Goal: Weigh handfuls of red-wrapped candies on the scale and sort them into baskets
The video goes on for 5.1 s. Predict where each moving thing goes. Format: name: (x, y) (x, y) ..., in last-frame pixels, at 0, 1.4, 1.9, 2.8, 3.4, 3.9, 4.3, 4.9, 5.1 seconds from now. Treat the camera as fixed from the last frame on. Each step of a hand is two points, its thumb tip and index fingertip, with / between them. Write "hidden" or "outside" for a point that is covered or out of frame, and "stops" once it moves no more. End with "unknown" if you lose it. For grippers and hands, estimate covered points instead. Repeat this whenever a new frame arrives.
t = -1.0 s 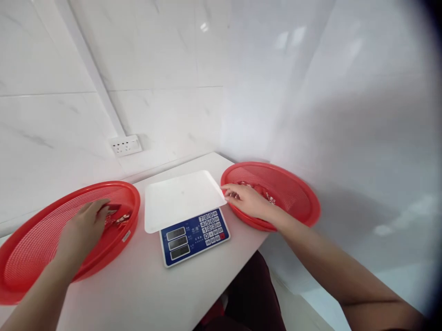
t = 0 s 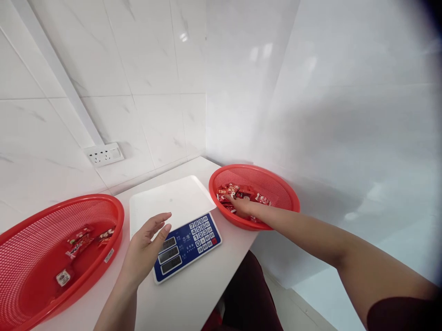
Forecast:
handful of red-wrapped candies: (231, 197) (172, 201) (175, 204) (178, 202) stops
small red candy packet: hidden hidden hidden hidden hidden hidden hidden (192, 239) (182, 265)
dark red candy packet: hidden hidden hidden hidden hidden hidden hidden (209, 249) (196, 278)
left hand: (169, 224)/(169, 215) (130, 224)/(131, 217) (132, 224)/(135, 217) (136, 225)/(139, 218) (81, 235)/(89, 229) (136, 227)/(137, 216) (146, 227)/(148, 217) (186, 255)/(184, 232) (190, 271)/(189, 261)
right hand: (236, 217)/(224, 196) (173, 186)/(166, 180) (174, 185)/(166, 183) (177, 191)/(169, 188) (238, 212)/(234, 204) (229, 210)/(225, 207) unknown

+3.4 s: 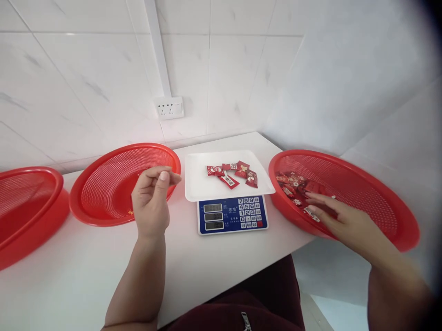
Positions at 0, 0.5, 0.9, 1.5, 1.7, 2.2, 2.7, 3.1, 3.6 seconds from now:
small red candy packet: hidden hidden hidden (255, 215) (239, 234) (221, 198) hidden hidden hidden
dark red candy packet: hidden hidden hidden (276, 233) (254, 253) (264, 246) (275, 250) (281, 257) (275, 254)
left hand: (164, 173)/(168, 170) (199, 182)/(200, 172) (207, 185)/(207, 177) (249, 228)/(245, 204) (248, 243)/(244, 232) (229, 203)/(224, 196) (247, 191)/(241, 167) (251, 180)/(251, 172) (233, 170)/(228, 160)
right hand: (311, 206)/(304, 195) (295, 199)/(286, 194) unknown

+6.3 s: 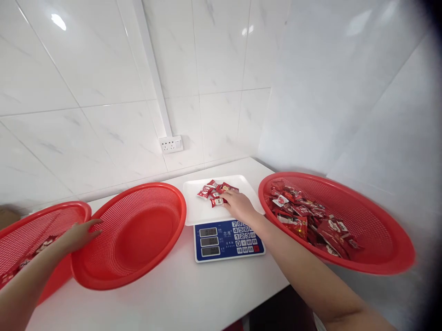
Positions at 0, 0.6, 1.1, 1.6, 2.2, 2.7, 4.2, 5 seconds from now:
handful of red-wrapped candies: (218, 192) (218, 191) (219, 192) (220, 192) (224, 192) (225, 192) (214, 190) (228, 193)
left hand: (101, 223)/(102, 221) (213, 190)/(211, 191) (166, 210)/(161, 208) (211, 195)/(210, 188) (169, 203)/(173, 192) (223, 202)/(226, 195) (177, 206)/(178, 199) (170, 198)/(172, 197)
right hand: (224, 203)/(219, 198) (217, 203)/(213, 200) (253, 195)/(249, 188) (294, 224)/(285, 211) (293, 225)/(283, 213) (292, 225)/(282, 217) (212, 196)/(219, 193) (221, 185)/(221, 178)

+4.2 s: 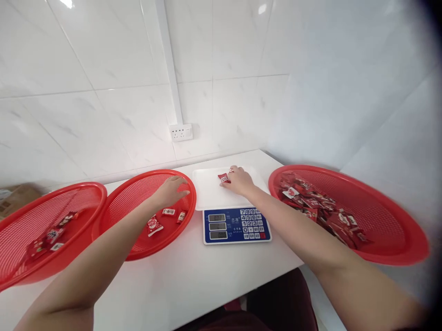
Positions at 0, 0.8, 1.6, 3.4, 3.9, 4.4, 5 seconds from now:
handful of red-wrapped candies: (225, 177) (239, 180) (218, 173) (158, 194) stops
flat red candy packet: hidden hidden hidden hidden hidden (297, 179) (231, 178)
red and yellow snack packet: hidden hidden hidden hidden (314, 213) (314, 213) (301, 204)
left hand: (188, 190)/(188, 185) (183, 182)/(184, 182) (213, 177)/(213, 177) (191, 223)/(197, 200) unknown
right hand: (221, 184)/(228, 181) (232, 173)/(232, 167) (221, 172)/(220, 179) (265, 198)/(259, 193) (313, 202)/(304, 195) (299, 185)/(292, 169) (297, 212)/(292, 209)

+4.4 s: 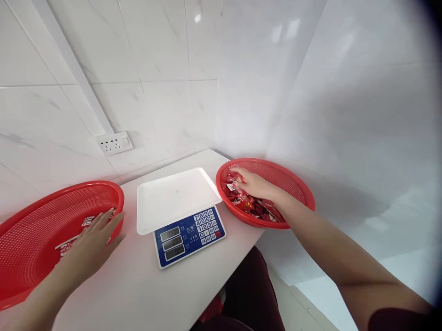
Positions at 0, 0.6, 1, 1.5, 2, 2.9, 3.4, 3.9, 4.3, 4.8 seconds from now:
flat red candy packet: (234, 176) (181, 188) stops
red and yellow snack packet: (247, 202) (239, 199) (185, 179) (161, 189) stops
handful of small red candies: hidden hidden hidden hidden hidden hidden (256, 184) (219, 170) (186, 189) (178, 196)
left hand: (128, 229)/(129, 211) (169, 219)/(169, 200) (170, 217)/(171, 200) (161, 216)/(162, 199) (166, 219)/(166, 202) (167, 221)/(168, 204) (166, 221)/(168, 205) (159, 217)/(160, 203) (146, 214)/(149, 201) (147, 213)/(150, 201)
right hand: (235, 182)/(229, 168) (239, 206)/(235, 204) (220, 168)/(219, 158) unknown

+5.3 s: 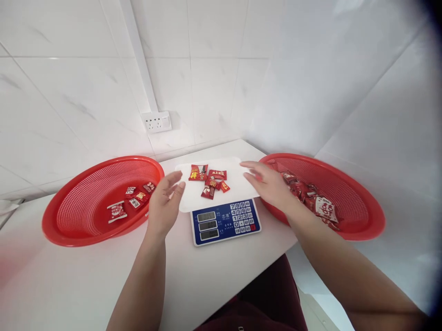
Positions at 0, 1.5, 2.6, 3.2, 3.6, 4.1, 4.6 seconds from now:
red plastic basket: (104, 200) (104, 200) (94, 265) (86, 262) (100, 213) (105, 193) (105, 193)
left hand: (184, 183)/(182, 173) (183, 183)/(177, 173) (80, 215)/(61, 214) (138, 173)/(130, 181) (157, 212)/(156, 211) (189, 196)/(192, 193) (226, 184)/(225, 179)
right hand: (246, 173)/(238, 164) (268, 207)/(263, 197) (267, 208)/(262, 198) stops

